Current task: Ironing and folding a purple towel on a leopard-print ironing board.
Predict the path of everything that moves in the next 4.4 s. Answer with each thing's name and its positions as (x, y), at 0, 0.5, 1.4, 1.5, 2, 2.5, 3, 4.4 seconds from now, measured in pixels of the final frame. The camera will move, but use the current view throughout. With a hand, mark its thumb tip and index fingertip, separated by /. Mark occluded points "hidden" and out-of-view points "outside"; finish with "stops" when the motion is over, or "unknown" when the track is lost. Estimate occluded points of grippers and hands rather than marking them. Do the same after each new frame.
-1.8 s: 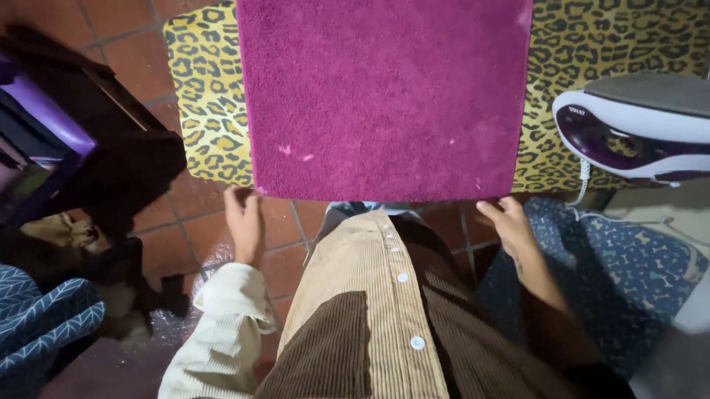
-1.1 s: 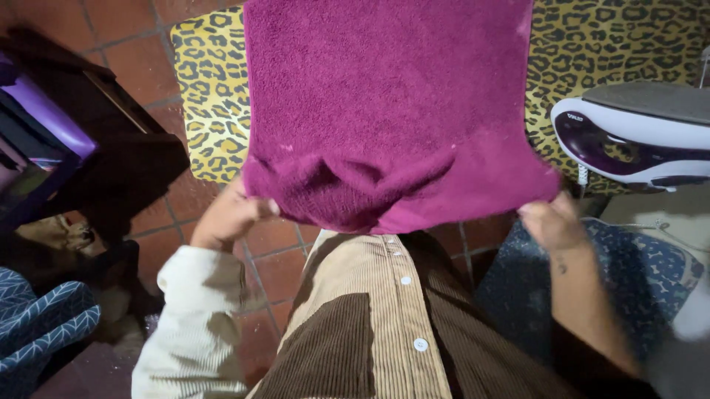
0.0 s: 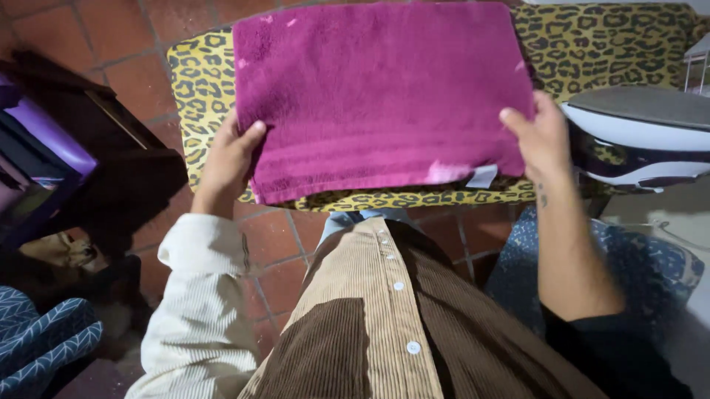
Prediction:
purple towel: (379, 98) (375, 105) (359, 115) (360, 115) (356, 97) (342, 130) (357, 145) (349, 100)
white and purple iron: (641, 140) (641, 140) (444, 62) (439, 64) (352, 177) (255, 111) (211, 159) (304, 189)
left hand: (263, 124)/(261, 91) (270, 171)/(242, 132) (268, 180)/(236, 133) (268, 180)/(236, 134) (263, 186)/(232, 142) (265, 191)/(234, 147) (267, 197)/(270, 191) (257, 198)/(240, 198)
right hand: (505, 111)/(516, 88) (557, 181)/(574, 181) (474, 46)/(482, 19) (474, 51)/(479, 22) (424, 168)/(419, 146) (361, 60)/(364, 31) (338, 111)/(323, 90) (368, 174)/(360, 153)

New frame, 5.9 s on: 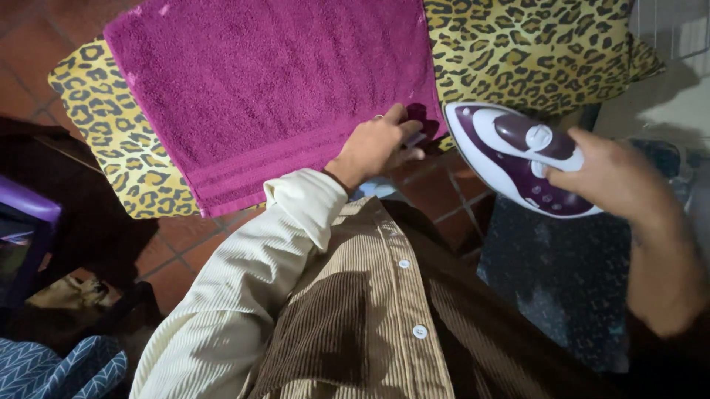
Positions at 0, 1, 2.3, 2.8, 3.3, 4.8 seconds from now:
purple towel: (283, 94) (283, 94) (283, 94) (283, 94) (283, 94) (299, 140)
white and purple iron: (524, 158) (410, 177) outside (588, 11) (607, 30) (607, 30)
left hand: (420, 153)/(421, 126) (337, 166)/(345, 155) (332, 177)/(336, 152) (378, 173)/(383, 141) (423, 158)/(416, 114) outside
right hand: (551, 177)/(558, 149) (476, 140)/(470, 107) outside (537, 28)/(550, 27) (529, 105)/(552, 97) outside

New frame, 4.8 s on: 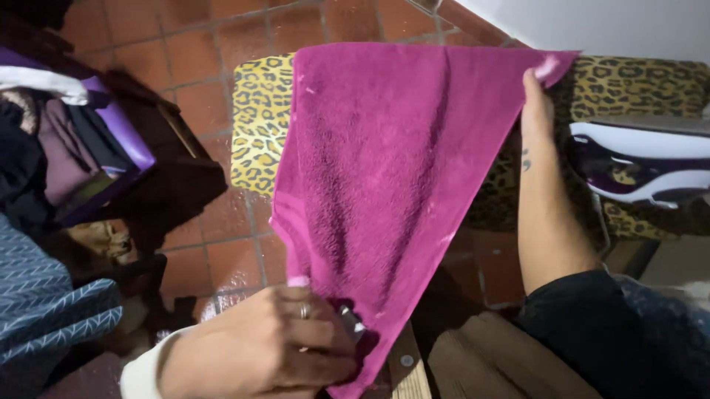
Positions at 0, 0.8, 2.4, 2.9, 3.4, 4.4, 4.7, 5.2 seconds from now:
purple towel: (388, 177) (380, 151) (381, 74) (446, 35) (466, 10) (420, 20) (449, 99) (414, 184)
left hand: (319, 396)/(348, 372) (226, 355)/(257, 316) outside outside (170, 39)/(153, 35) outside (270, 171)/(263, 157) (308, 293)/(327, 286)
right hand: (536, 70)/(517, 67) outside (506, 122)/(530, 91) unknown

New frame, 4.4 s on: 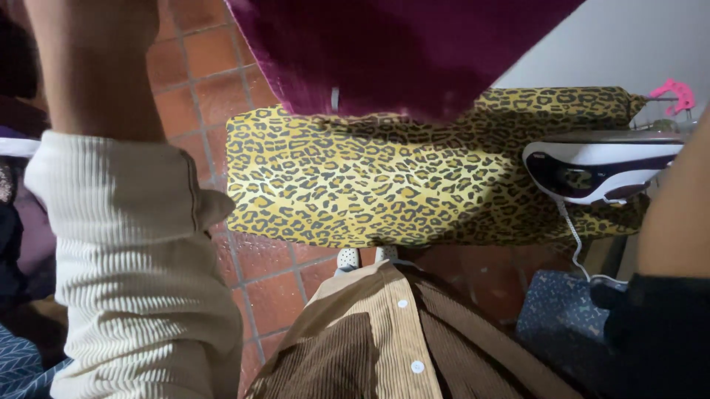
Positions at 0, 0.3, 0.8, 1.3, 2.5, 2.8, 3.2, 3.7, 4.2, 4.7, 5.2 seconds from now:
purple towel: (394, 50) (423, 116) (399, 196) (389, 154) (381, 163) stops
white and purple iron: (597, 168) (597, 168) (597, 168) (597, 168) (597, 168) (597, 168) (554, 180) (371, 184) (342, 190) (414, 160) (276, 227)
left hand: (191, 0)/outside (276, 170)/(271, 155) (306, 296)/(324, 288) (294, 134)/(293, 124) (365, 211)/(366, 183) (364, 211)/(365, 180) (368, 205)/(368, 178) (359, 220)/(322, 174) (357, 222)/(314, 176) (356, 219)/(325, 176) (331, 229)/(285, 204)

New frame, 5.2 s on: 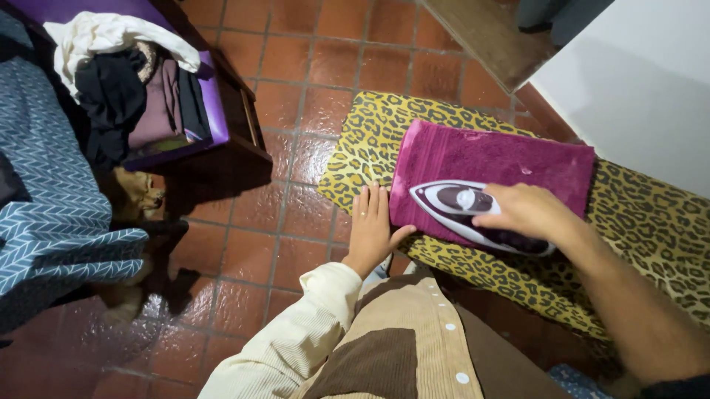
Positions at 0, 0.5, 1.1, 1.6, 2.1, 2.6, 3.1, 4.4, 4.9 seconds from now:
purple towel: (490, 177) (490, 177) (490, 177) (490, 177) (490, 177) (490, 177) (490, 177) (444, 173) (450, 176)
white and purple iron: (479, 215) (502, 176) (616, 229) (570, 241) (694, 241) outside outside (709, 278) (709, 278)
left hand: (415, 228)/(381, 188) (406, 228)/(375, 190) (445, 203)/(444, 169) (432, 193)/(431, 166) (451, 215)/(450, 179) (521, 278)/(548, 237) (561, 250)/(572, 233) (412, 185)/(438, 179) (416, 174)/(425, 164)
right hand: (476, 222)/(482, 197) (490, 169)/(514, 161) (584, 226)/(593, 234) (532, 245)/(556, 237) (672, 264)/(684, 265) (674, 282)/(696, 285) (648, 308)/(680, 306) (414, 219)/(431, 180) (409, 246)/(420, 201)

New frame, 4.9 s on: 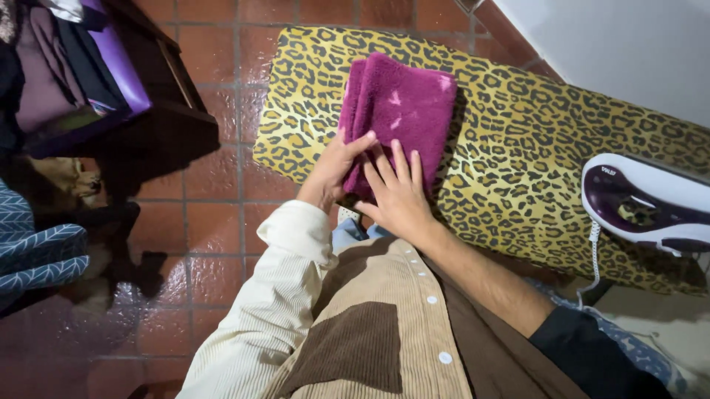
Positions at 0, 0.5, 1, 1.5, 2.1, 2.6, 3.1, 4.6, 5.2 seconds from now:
purple towel: (397, 124) (391, 125) (391, 125) (391, 125) (391, 125) (391, 125) (391, 125) (386, 149) (380, 151)
white and purple iron: (649, 205) (649, 205) (649, 205) (666, 187) (405, 166) (436, 77) (557, 90) (379, 162) (428, 144)
left hand: (358, 127)/(369, 114) (401, 171)/(405, 138) (426, 181)/(424, 136) (408, 180)/(399, 137) (359, 184)/(322, 145) (355, 180)/(326, 147) (409, 185)/(434, 158) (292, 126)/(347, 123) (348, 150)/(343, 127)
right hand: (361, 208)/(366, 157) (386, 233)/(390, 193) (555, 230)/(569, 229) (624, 206)/(648, 201) (436, 174)/(436, 145) (456, 75)/(477, 50) (561, 104)/(575, 88) (385, 156)/(395, 147) (426, 140)/(449, 126)

